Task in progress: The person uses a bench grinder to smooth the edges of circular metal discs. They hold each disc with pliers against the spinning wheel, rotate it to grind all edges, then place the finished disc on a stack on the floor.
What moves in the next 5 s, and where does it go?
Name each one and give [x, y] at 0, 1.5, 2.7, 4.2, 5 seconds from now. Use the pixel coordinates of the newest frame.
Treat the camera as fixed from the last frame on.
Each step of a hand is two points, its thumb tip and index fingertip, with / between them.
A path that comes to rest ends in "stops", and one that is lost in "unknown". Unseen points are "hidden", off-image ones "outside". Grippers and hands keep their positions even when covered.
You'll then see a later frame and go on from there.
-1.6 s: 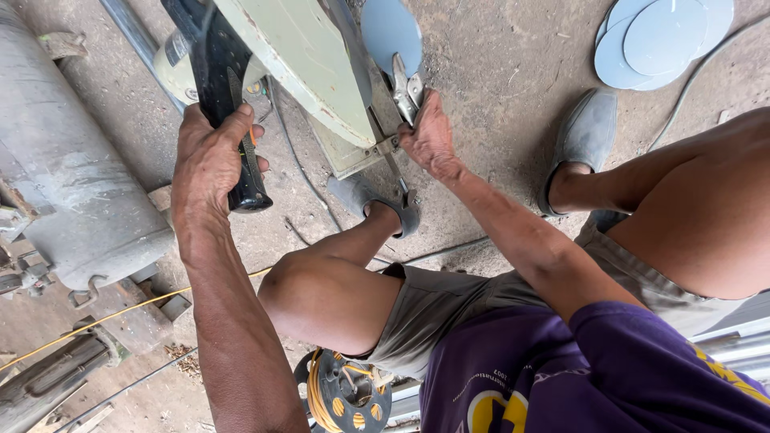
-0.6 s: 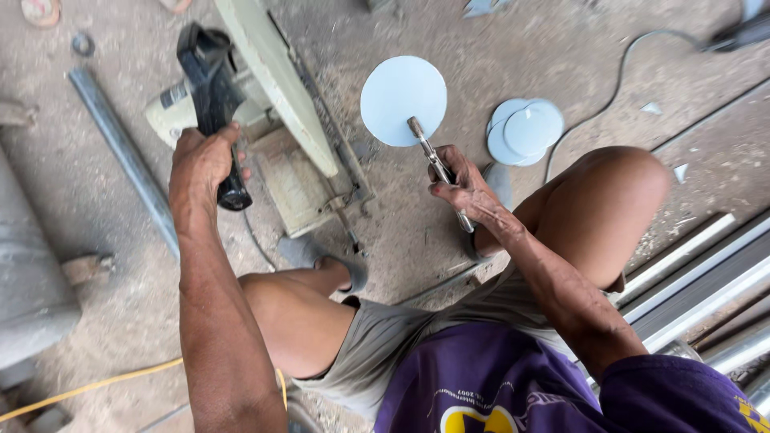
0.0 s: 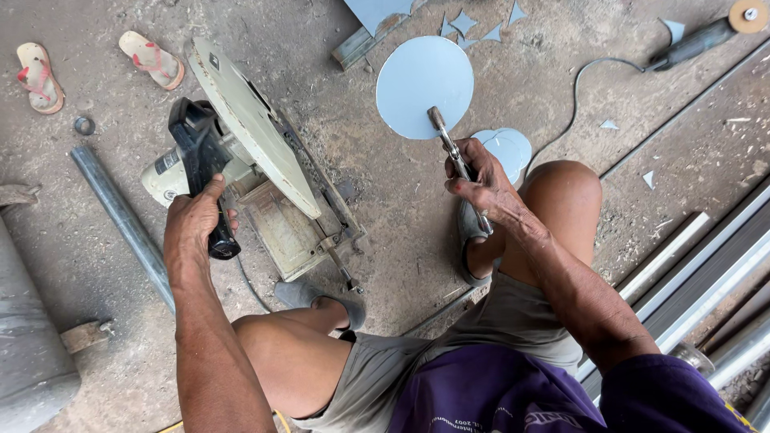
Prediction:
light blue metal disc: [425, 88] [402, 129] [403, 227] [417, 228] [420, 208]
steel locking pliers: [458, 166] [437, 195] [412, 268] [423, 271] [423, 247]
left hand: [220, 175]/[226, 197] [234, 162]/[185, 155] [404, 267]/[422, 278] [400, 237]/[394, 220] [407, 210]/[403, 203]
right hand: [453, 186]/[450, 160] [430, 209]/[418, 190] [416, 278]/[422, 305] [413, 262]/[411, 274] [418, 246]/[424, 250]

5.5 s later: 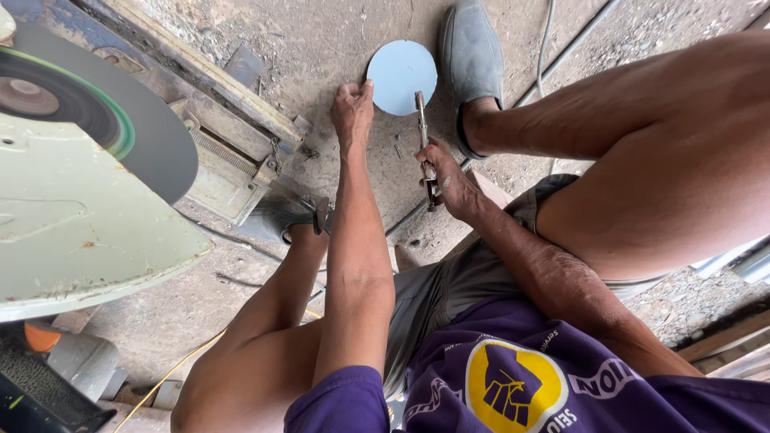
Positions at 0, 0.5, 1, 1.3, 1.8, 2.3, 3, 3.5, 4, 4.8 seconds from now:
light blue metal disc: [402, 77] [387, 71] [383, 75] [380, 86] [381, 85] [384, 80] [388, 77] [321, 71] [335, 123] [380, 54]
steel locking pliers: [426, 150] [418, 145] [417, 146] [417, 147] [419, 148] [421, 139] [425, 134] [399, 142] [415, 178] [437, 156]
left hand: [371, 75]/[359, 85] [394, 107]/[385, 99] [375, 98]/[372, 98] [375, 112]/[371, 114] [377, 114]/[379, 118] [377, 133]/[400, 154] [396, 146]/[398, 151] [297, 119]/[274, 96] [301, 171]/[281, 142] [465, 237]/[454, 203]
right hand: [420, 154]/[420, 143] [419, 155]/[420, 138] [418, 152]/[416, 138] [419, 153]/[418, 137] [420, 159]/[425, 141] [414, 155]/[420, 144] [418, 157]/[433, 136] [407, 178]/[406, 128] [419, 216]/[415, 159] [416, 203]/[430, 167]

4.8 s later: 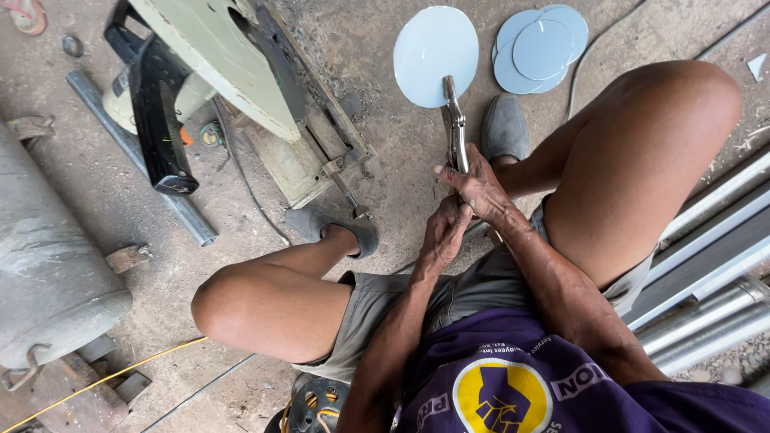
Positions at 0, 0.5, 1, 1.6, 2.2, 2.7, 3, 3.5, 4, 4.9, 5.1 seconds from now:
light blue metal disc: [436, 57] [443, 49] [429, 58] [408, 72] [361, 78] [318, 57] [311, 60] [314, 66] [310, 59] [307, 56] [315, 63]
steel locking pliers: [458, 142] [466, 135] [447, 137] [430, 146] [387, 140] [335, 119] [329, 118] [355, 110] [365, 86] [341, 109] [337, 120]
left hand: [466, 207]/[466, 199] [475, 206]/[470, 201] [125, 115]/[116, 128] [148, 100]/[174, 122] [151, 101]/[169, 125] [174, 95]/[161, 99] stops
right hand: [434, 168]/[453, 158] [441, 155]/[450, 157] [428, 159]/[442, 159] [414, 171]/[431, 170] [378, 164]/[390, 158] [331, 140]/[343, 131] [324, 140]/[334, 132] [358, 141]/[362, 131] [370, 113]/[374, 101] [347, 100]/[348, 111] [333, 117]/[342, 123]

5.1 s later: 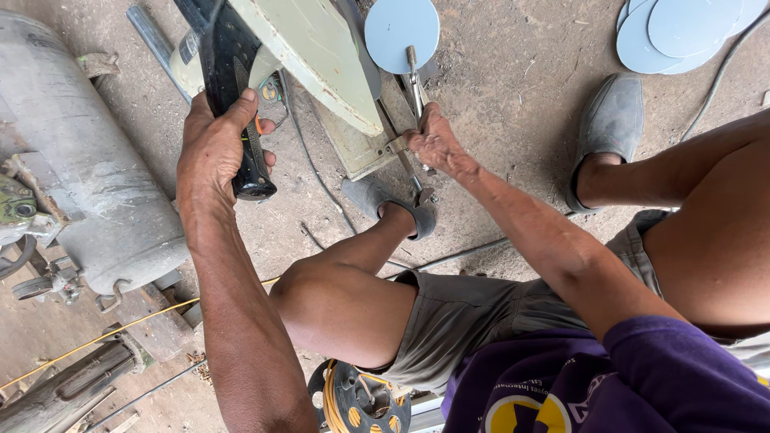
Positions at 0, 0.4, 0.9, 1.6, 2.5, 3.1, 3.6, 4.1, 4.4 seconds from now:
light blue metal disc: [402, 32] [400, 32] [404, 42] [405, 42] [406, 42] [407, 47] [411, 57] [402, 47] [409, 62]
steel locking pliers: [419, 103] [398, 107] [392, 114] [431, 110] [471, 78] [479, 71] [477, 50] [468, 33] [470, 39]
right hand: [414, 100]/[423, 107] [411, 94]/[394, 123] [397, 108]/[383, 140] [425, 141]/[429, 136] [495, 104]/[481, 76] [508, 93]/[491, 69] [508, 66]/[489, 40] [505, 42]/[470, 12] [510, 41]/[470, 19]

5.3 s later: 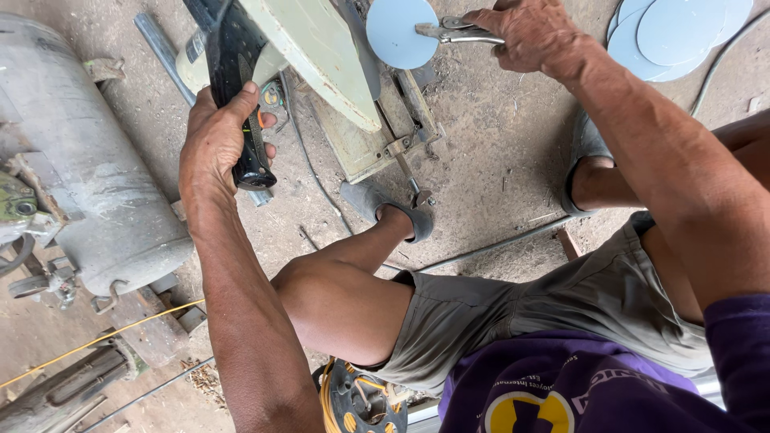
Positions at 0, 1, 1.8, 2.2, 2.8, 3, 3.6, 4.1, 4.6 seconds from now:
light blue metal disc: [403, 30] [417, 38] [383, 10] [393, 25] [387, 17] [391, 23] [409, 52] [395, 30] [404, 13]
steel locking pliers: [469, 31] [483, 18] [433, 34] [447, 44] [439, 44] [442, 50] [476, 45] [461, 32] [462, 39]
right hand: [488, 44]/[451, 12] [507, 29]/[500, 18] [446, 57]/[434, 35] [463, 67]/[442, 30] [455, 70]/[437, 35] [460, 75]/[442, 37] [493, 70]/[473, 41] [473, 59]/[454, 26] [468, 67]/[460, 45]

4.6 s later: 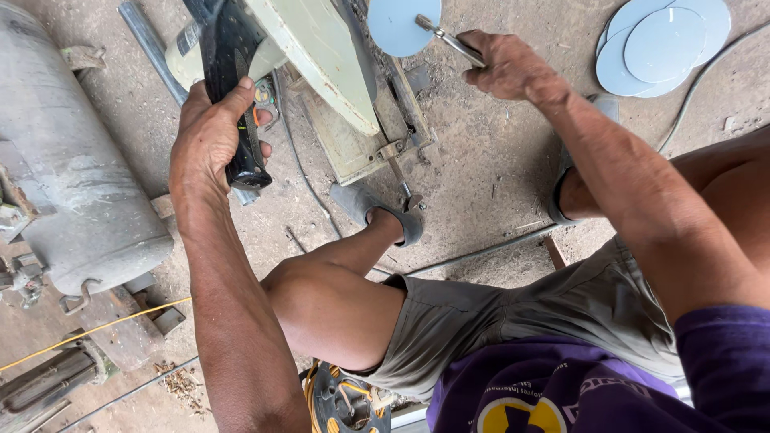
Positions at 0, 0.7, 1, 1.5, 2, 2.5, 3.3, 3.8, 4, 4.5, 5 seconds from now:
light blue metal disc: [404, 18] [386, 22] [388, 29] [394, 38] [395, 41] [446, 12] [389, 22] [393, 36] [395, 38] [398, 47] [394, 39]
steel locking pliers: [461, 47] [410, 83] [434, 79] [450, 69] [455, 63] [466, 78] [404, 93] [399, 111] [406, 114] [436, 111] [457, 82]
right hand: [466, 75]/[459, 53] [418, 74]/[418, 89] [427, 80]/[426, 74] [460, 98]/[445, 59] [468, 95]/[451, 59] [453, 109]/[461, 89] [392, 113]/[394, 97] [393, 136]/[396, 109] [388, 129]/[392, 115] [444, 140]/[433, 114] [454, 111]/[446, 88]

